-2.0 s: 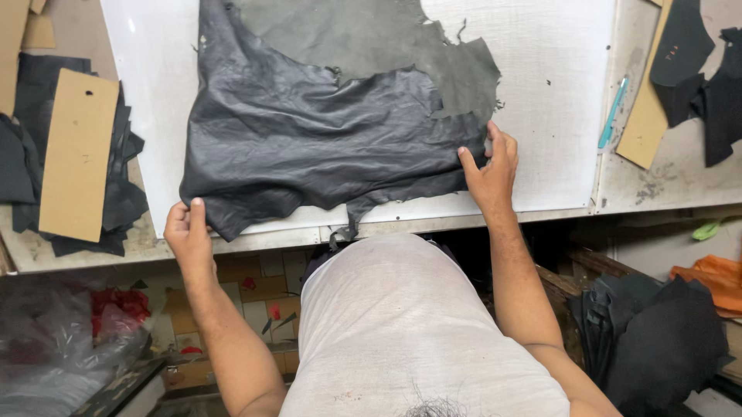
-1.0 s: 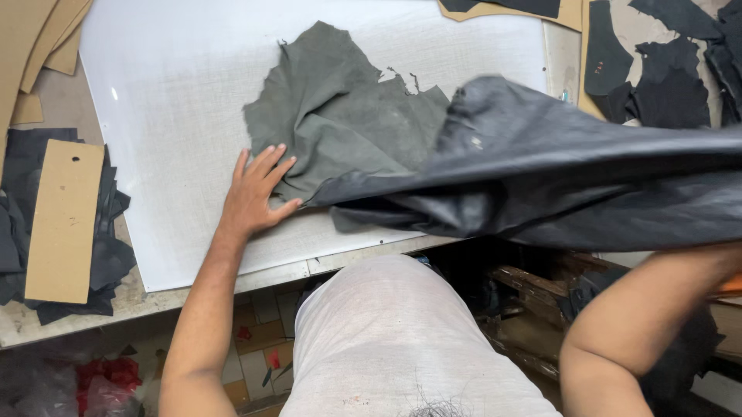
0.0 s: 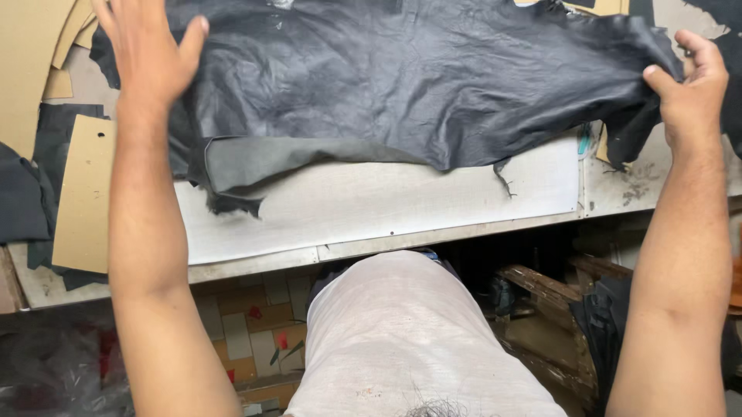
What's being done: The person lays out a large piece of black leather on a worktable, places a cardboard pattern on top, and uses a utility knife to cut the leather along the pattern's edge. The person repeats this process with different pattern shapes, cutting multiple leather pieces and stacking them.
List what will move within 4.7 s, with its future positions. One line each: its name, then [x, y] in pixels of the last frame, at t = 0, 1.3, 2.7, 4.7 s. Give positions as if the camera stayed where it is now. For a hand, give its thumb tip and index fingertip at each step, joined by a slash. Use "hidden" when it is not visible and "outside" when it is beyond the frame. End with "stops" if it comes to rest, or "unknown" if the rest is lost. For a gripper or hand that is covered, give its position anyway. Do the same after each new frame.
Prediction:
large black leather hide: [400, 81] [343, 106] [330, 91] [327, 107]
right hand: [646, 79]/[672, 45] [661, 141]/[659, 133] [586, 148]/[613, 147] [485, 178]/[502, 174]

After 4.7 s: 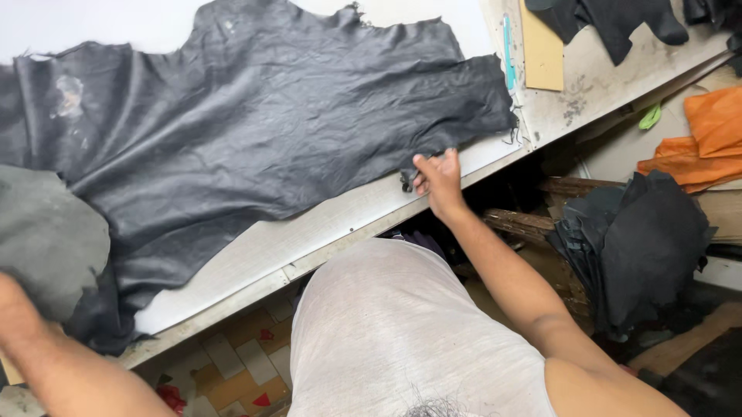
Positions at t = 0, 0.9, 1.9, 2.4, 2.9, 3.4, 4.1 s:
large black leather hide: [238, 145] [228, 160] [216, 145] [199, 137] [201, 143] [192, 173] [187, 156]
left hand: [22, 269]/[0, 275] [54, 331]/[16, 324] [436, 177]/[431, 115] [381, 102]/[355, 15] [337, 70]/[326, 33] [325, 158]/[285, 120] [102, 218]/[70, 219]
right hand: [416, 158]/[433, 147] [471, 105]/[486, 89] [384, 48]/[380, 6] [382, 22]/[395, 1] [385, 150]/[403, 94] [429, 129]/[439, 88] [162, 153]/[122, 105]

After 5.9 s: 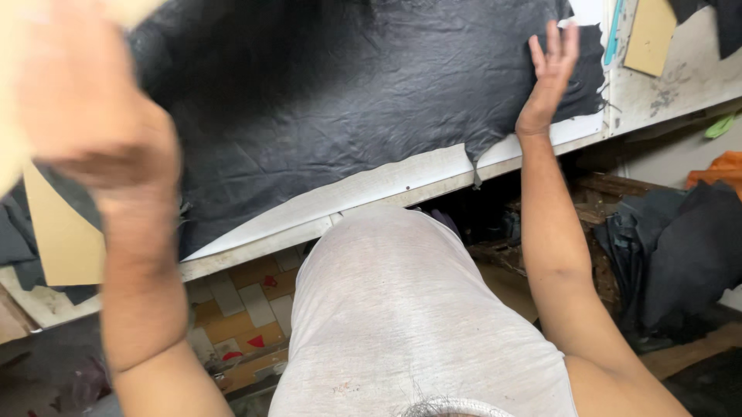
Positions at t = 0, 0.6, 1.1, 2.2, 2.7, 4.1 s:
long cardboard sleeve pattern: [23, 58] [377, 73] [364, 90] [348, 66] [350, 74] [342, 95]
teal utility knife: [613, 32] [613, 32] [613, 32] [613, 32] [613, 32] outside
left hand: [109, 80]/[93, 35] [314, 171]/[295, 146] [301, 189]/[279, 167] [222, 190]/[207, 177] [232, 191]/[217, 176] [245, 202]/[219, 188]
right hand: [551, 64]/[575, 22] [520, 14]/outside [489, 76]/[519, 31] [480, 71]/[516, 11] [484, 72]/[521, 13] outside

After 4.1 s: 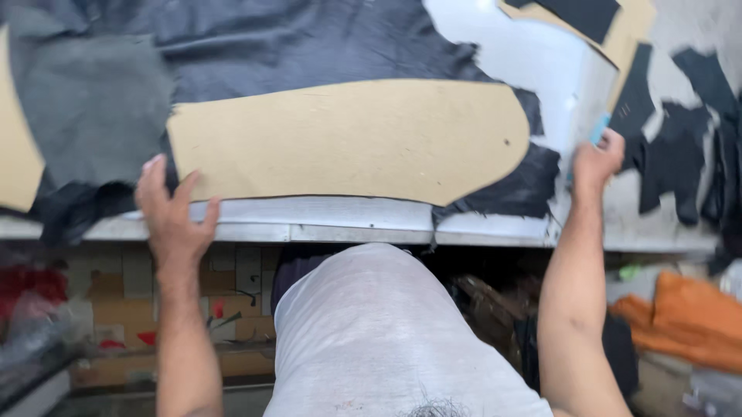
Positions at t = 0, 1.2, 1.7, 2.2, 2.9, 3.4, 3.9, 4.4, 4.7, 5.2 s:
long cardboard sleeve pattern: [354, 139] [301, 188] [307, 189] [298, 185] [334, 144] [351, 141] [311, 157] [330, 159] [306, 158] [298, 149]
teal utility knife: [598, 132] [159, 121] [162, 114] [361, 128] [412, 164] [170, 195] [351, 207] [415, 240] [462, 239] [453, 132]
left hand: [216, 198]/[196, 173] [261, 200]/[216, 154] [265, 205]/[217, 158] [257, 212]/[198, 174] [237, 171]/[201, 128] [190, 144]/[236, 123] [161, 162]/[228, 144] [213, 188]/[235, 143] [355, 201]/[382, 164] [377, 197]/[439, 175]
right hand: [590, 135]/[605, 120] [183, 109]/[153, 126] [182, 107]/[161, 111] [382, 138]/[359, 125] [407, 166]/[404, 159] [185, 203]/[167, 191] [358, 208]/[346, 202] [427, 250]/[417, 239] [462, 246]/[462, 231] [455, 141]/[456, 126]

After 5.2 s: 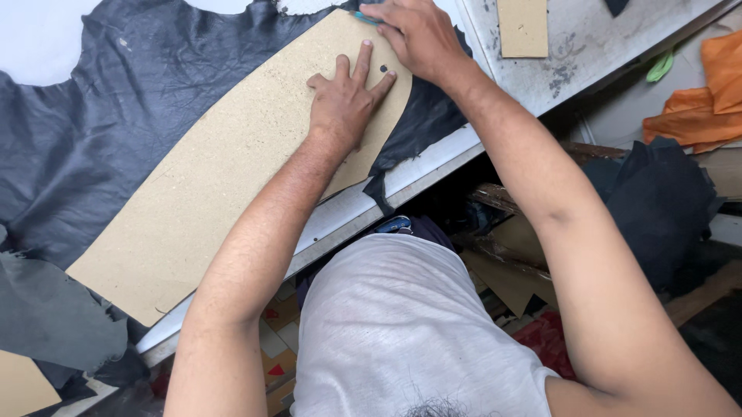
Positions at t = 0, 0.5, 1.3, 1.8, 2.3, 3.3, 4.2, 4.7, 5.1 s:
long cardboard sleeve pattern: [243, 162] [253, 164] [279, 176] [270, 162] [291, 203] [192, 123] stops
teal utility knife: [369, 17] [375, 27] [406, 190] [484, 175] [499, 130] [543, 42] [542, 52] [540, 59] [540, 59]
sleeve-shaped leather piece: hidden hidden hidden hidden hidden [292, 204] [356, 171] [422, 131] [224, 113]
left hand: [350, 150]/[395, 76] [360, 111]/[397, 70] [376, 161]/[393, 95] [367, 153]/[408, 78] [282, 214]/[208, 177] [344, 292]/[332, 282] [323, 259]/[283, 259] [217, 286]/[213, 281] [38, 257]/[8, 250]
right hand: [381, 25]/[367, 6] [400, 39]/[382, 24] [389, 209]/[402, 187] [496, 184]/[490, 170] [489, 131]/[491, 118] [532, 58]/[535, 32] [549, 68]/[556, 6] outside outside

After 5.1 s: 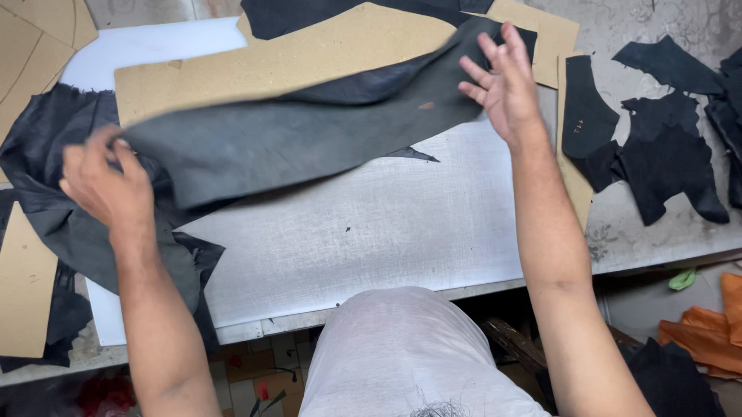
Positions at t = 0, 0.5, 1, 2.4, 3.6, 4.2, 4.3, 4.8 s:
large black leather hide: [75, 203] [75, 203] [132, 193] [232, 218] [250, 219] [332, 193] [315, 187] [294, 176]
long cardboard sleeve pattern: [307, 60] [308, 7] [228, 80] hidden hidden hidden hidden hidden
sleeve-shaped leather piece: [313, 133] [310, 70] [366, 30] [488, 28] hidden hidden hidden hidden
left hand: [131, 159]/[119, 144] [284, 121]/[244, 92] [247, 236]/[199, 225] [214, 323]/[216, 315] [162, 296]/[137, 296] [157, 292]/[137, 276] [187, 254]/[166, 240] [447, 220]/[432, 166]
right hand: [505, 55]/[508, 30] [459, 55]/[467, 36] outside [524, 167]/[538, 157] [538, 177]/[549, 166] [520, 177]/[531, 169] [520, 179]/[531, 170] [525, 171]/[524, 160]

